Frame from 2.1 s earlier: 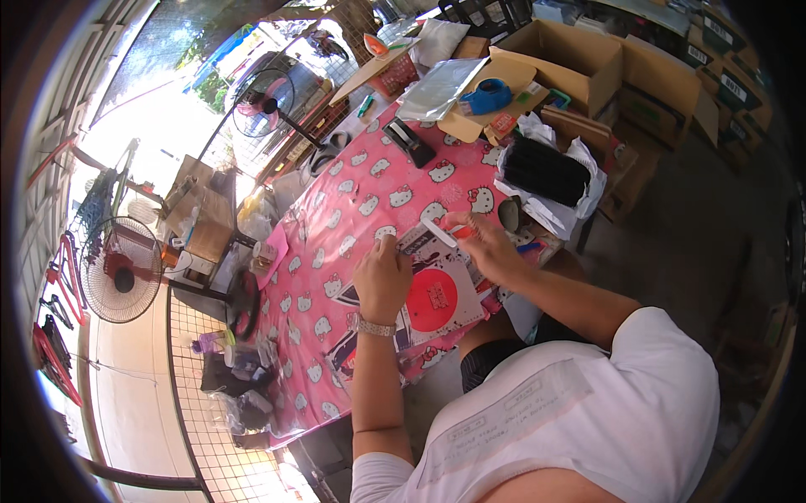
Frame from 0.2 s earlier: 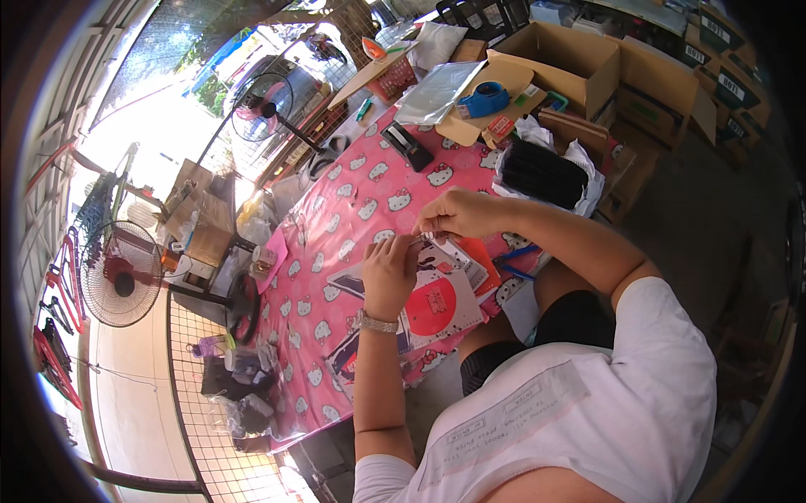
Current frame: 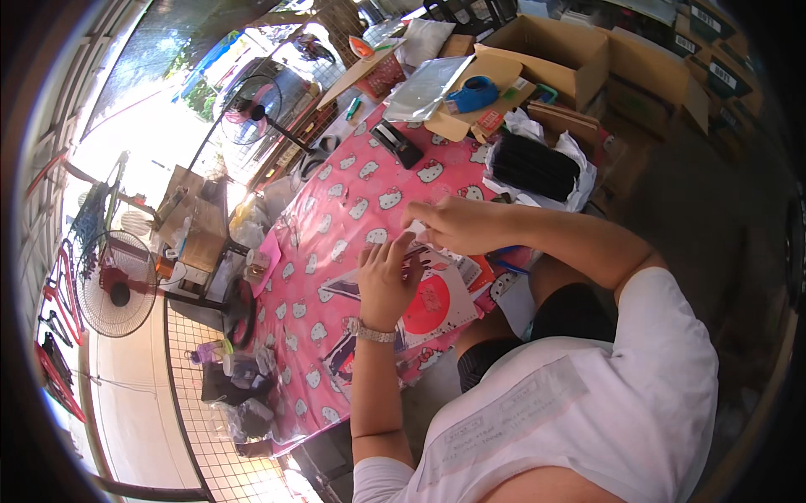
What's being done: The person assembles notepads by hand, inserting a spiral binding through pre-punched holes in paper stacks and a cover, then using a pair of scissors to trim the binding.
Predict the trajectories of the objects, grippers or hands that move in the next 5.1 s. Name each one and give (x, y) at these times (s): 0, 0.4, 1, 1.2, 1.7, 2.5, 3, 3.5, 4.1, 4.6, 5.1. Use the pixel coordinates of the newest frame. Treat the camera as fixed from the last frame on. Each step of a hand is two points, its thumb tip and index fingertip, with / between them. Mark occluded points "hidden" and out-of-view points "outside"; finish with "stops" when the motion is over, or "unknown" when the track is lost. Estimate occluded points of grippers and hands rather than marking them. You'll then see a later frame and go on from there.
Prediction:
notepad with red and navy illustrated cover: (378, 269) (378, 272) (387, 274) (390, 259) (386, 264) (391, 263) (403, 266) (406, 266) (411, 261) (413, 262) (407, 239)
black spiral binding coil: (437, 238) (448, 245) (469, 253) (467, 248) (490, 241) (465, 239) (457, 247) (434, 236) (435, 232) (431, 238) (400, 221)
dark green rubber pad: (497, 216) (497, 216) (478, 220) (480, 218) (421, 229) (406, 235) (399, 239) (383, 240) (381, 242) (372, 238) (462, 205)
left hand: (413, 255)/(407, 239) (411, 253)/(408, 241) (405, 278)/(392, 271) (413, 266)/(397, 252) (422, 267)/(399, 257) (410, 266)/(389, 251) (391, 269)/(378, 258) (371, 272)/(355, 264) (379, 268)/(364, 264) (379, 266)/(364, 261) (362, 263)/(356, 260)
right hand: (426, 244)/(407, 223) (475, 210)/(466, 197) (475, 236)/(466, 220) (472, 231)/(470, 214) (443, 233)/(405, 235) (428, 235)/(394, 236) (416, 244)/(387, 241) (399, 229)/(369, 233) (399, 240)/(372, 242) (387, 244)/(361, 245) (455, 218)/(450, 198)

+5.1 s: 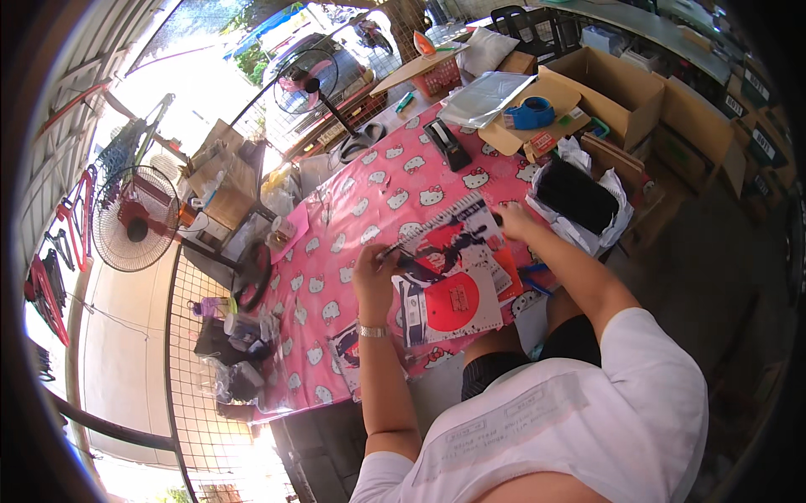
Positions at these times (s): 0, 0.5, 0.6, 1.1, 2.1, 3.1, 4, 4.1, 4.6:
notepad with red and navy illustrated cover: (447, 239) (435, 246) (428, 252) (434, 245) (429, 244) (345, 313) (356, 346) stops
notepad with red and navy illustrated cover: (451, 303) (451, 303) (451, 303) (451, 303) (451, 303) (451, 303) (439, 270) stops
black spiral binding coil: (443, 220) (431, 209) (426, 208) (426, 210) (420, 218) (312, 318) hidden hidden hidden
blue-handled cutting pliers: (534, 277) hidden hidden hidden (438, 293) (504, 239) (535, 280) stops
left hand: (398, 253)/(392, 249) (395, 260)/(381, 246) (395, 263)/(379, 248) (393, 262)/(382, 253) (392, 261)/(387, 256) (332, 355)/(328, 347) (469, 291)/(456, 270) (466, 293)/(458, 272) (455, 283)/(455, 271)
right hand: (491, 230)/(489, 210) (406, 237)/(402, 226) (403, 245)/(401, 239) (405, 248)/(392, 237) (456, 305)/(448, 262) (502, 258)/(503, 231) (560, 200)/(562, 194) (560, 195)/(562, 191) (504, 264)/(496, 258)

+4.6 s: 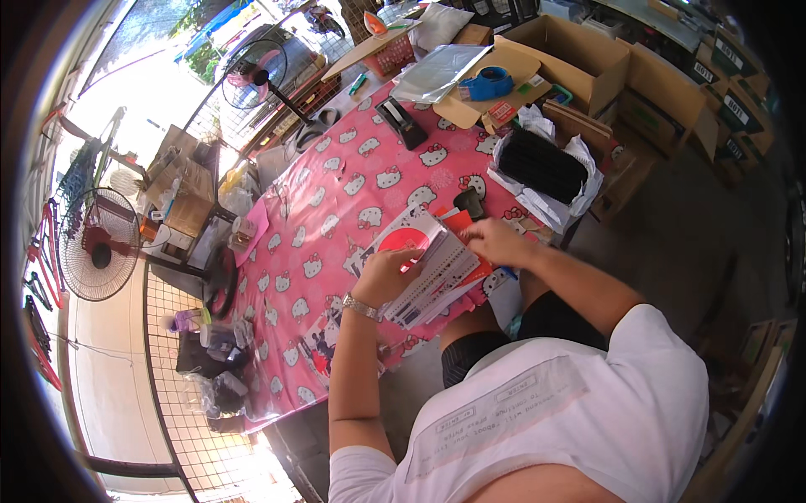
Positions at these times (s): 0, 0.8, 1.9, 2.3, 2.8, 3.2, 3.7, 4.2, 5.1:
notepad with red and navy illustrated cover: (403, 249) (407, 238) (376, 247) (383, 248) (379, 249) (379, 244) (382, 247) (380, 240) (393, 246)
black spiral binding coil: (460, 236) (447, 218) (436, 216) (449, 222) (483, 231) (478, 223) (487, 230) (475, 232) (449, 242)
dark green rubber pad: (469, 202) (469, 202) hidden hidden (465, 208) (464, 202) (433, 206) (417, 222) (409, 216)
left hand: (423, 265)/(422, 253) (405, 252)/(400, 238) (407, 231)/(398, 225) (407, 235)/(409, 216) (410, 246)/(410, 237) (414, 243)/(399, 231) (415, 249)/(392, 242) stops
right hand: (473, 241)/(464, 235) (448, 210)/(438, 208) (433, 222)/(418, 217) (429, 223)/(410, 201) (472, 216)/(473, 211) (463, 206)/(467, 198) (444, 188)/(427, 204) (426, 204)/(393, 200) (408, 222)/(384, 218)

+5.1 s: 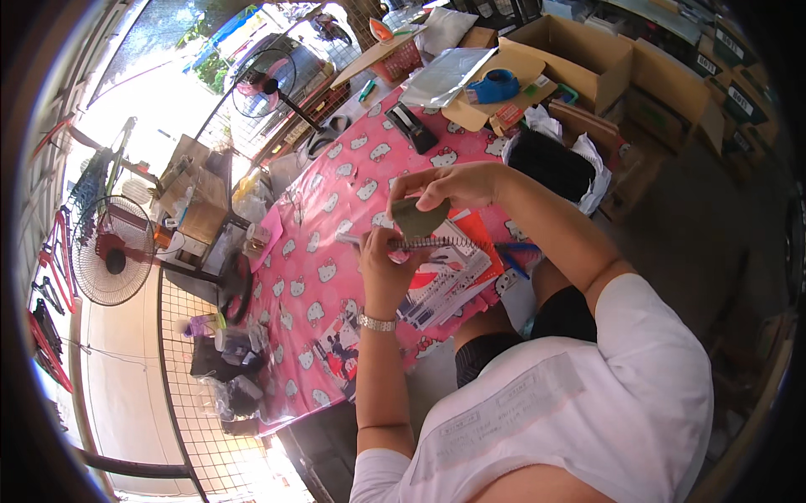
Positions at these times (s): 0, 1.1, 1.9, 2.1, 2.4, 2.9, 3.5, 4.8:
notepad with red and navy illustrated cover: (405, 248) (427, 252) (436, 250) (435, 252) (431, 233) (422, 228) (426, 223) (349, 352)
black spiral binding coil: (460, 243) (454, 232) (438, 222) (437, 224) (424, 206) (400, 204) (407, 209) hidden
dark green rubber pad: (419, 216) (401, 215) (390, 214) (383, 219) (467, 181) (489, 217) stops
blue-handled cutting pliers: (514, 255) (514, 255) (514, 255) (514, 255) (514, 255) (528, 234) (400, 275) (514, 256)
left hand: (427, 252)/(401, 240) (401, 252)/(387, 235) (383, 250)/(376, 240) (380, 252)/(373, 242) (378, 245)/(373, 240) (368, 250)/(367, 247) (376, 263)/(374, 252) (330, 367)/(343, 371)
right hand: (419, 222)/(396, 220) (401, 219)/(384, 220) (391, 216)/(374, 220) (385, 228)/(371, 229) (452, 193)/(456, 178) (521, 250)/(523, 221) (416, 294)/(397, 255) (365, 352)/(376, 331)

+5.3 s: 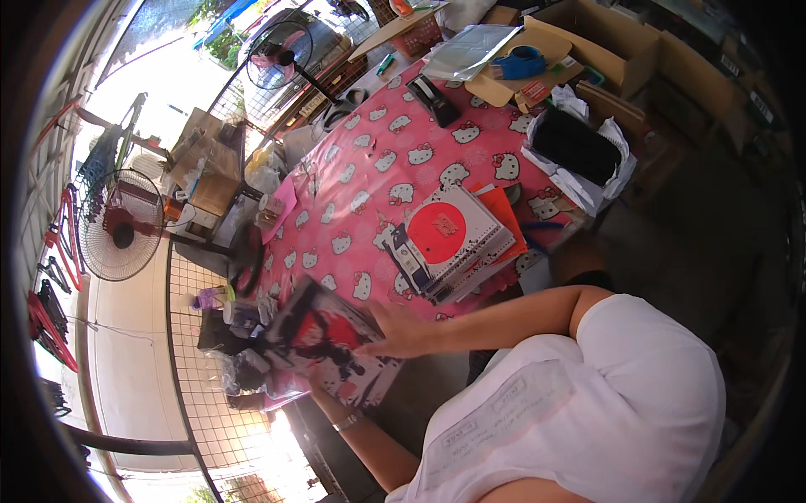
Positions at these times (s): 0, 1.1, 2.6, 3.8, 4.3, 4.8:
notepad with red and navy illustrated cover: (330, 342) (446, 208) (449, 214) (318, 334) (319, 338) (312, 348)
stack of spiral-bound notepads: (330, 342) (419, 181) (428, 191) (326, 331) (326, 336) (319, 347)
left hand: (319, 364)/(326, 350) (431, 223)/(388, 203) (418, 235)/(386, 207) (316, 339)/(327, 338) (318, 345)/(322, 349) (314, 354)/(317, 356)
right hand: (361, 353)/(367, 302) (459, 190)/(450, 115) (480, 220)/(467, 172) (327, 331)/(343, 325) (326, 335)/(350, 327) (316, 363)/(327, 356)

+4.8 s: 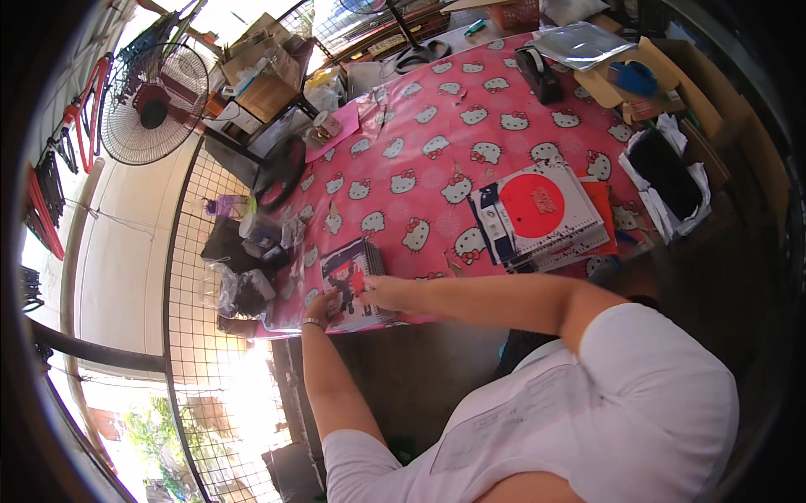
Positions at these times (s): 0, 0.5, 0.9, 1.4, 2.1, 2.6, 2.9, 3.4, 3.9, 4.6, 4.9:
notepad with red and navy illustrated cover: (349, 282) (369, 277) stops
notepad with red and navy illustrated cover: (531, 207) (531, 207) (531, 207) (541, 201) (530, 194) (529, 195) (537, 196) (543, 199) (537, 196) (528, 201) (540, 188)
black spiral binding coil: hidden hidden hidden hidden (606, 164) (613, 191) (607, 190) (615, 217) (611, 218) (630, 213) (613, 219)
dark green rubber pad: hidden (612, 193) (612, 193) (612, 193) (612, 193) (612, 193) (612, 193) (612, 193) (596, 173) (611, 161) (609, 190)
stack of spiral-bound notepads: (353, 283) (375, 279) stops
left hand: (336, 287)/(337, 290) (323, 323)/(333, 312) (315, 298)/(328, 285) (560, 239)/(569, 214) (543, 191)/(549, 177) (562, 192)/(555, 179) (564, 191)/(572, 170) (574, 201)/(579, 189) (565, 211)/(567, 192) (561, 203)/(552, 190) (574, 196)/(563, 178)
right hand: (352, 301)/(360, 296) (648, 181)/(649, 175) (631, 186)/(638, 190) (641, 173)/(641, 171) (615, 166)/(605, 152) (601, 187)/(597, 174) (598, 192)/(596, 179) (606, 166)/(598, 156) (585, 181)/(587, 166) (606, 153)/(580, 159) (590, 173)/(601, 169)

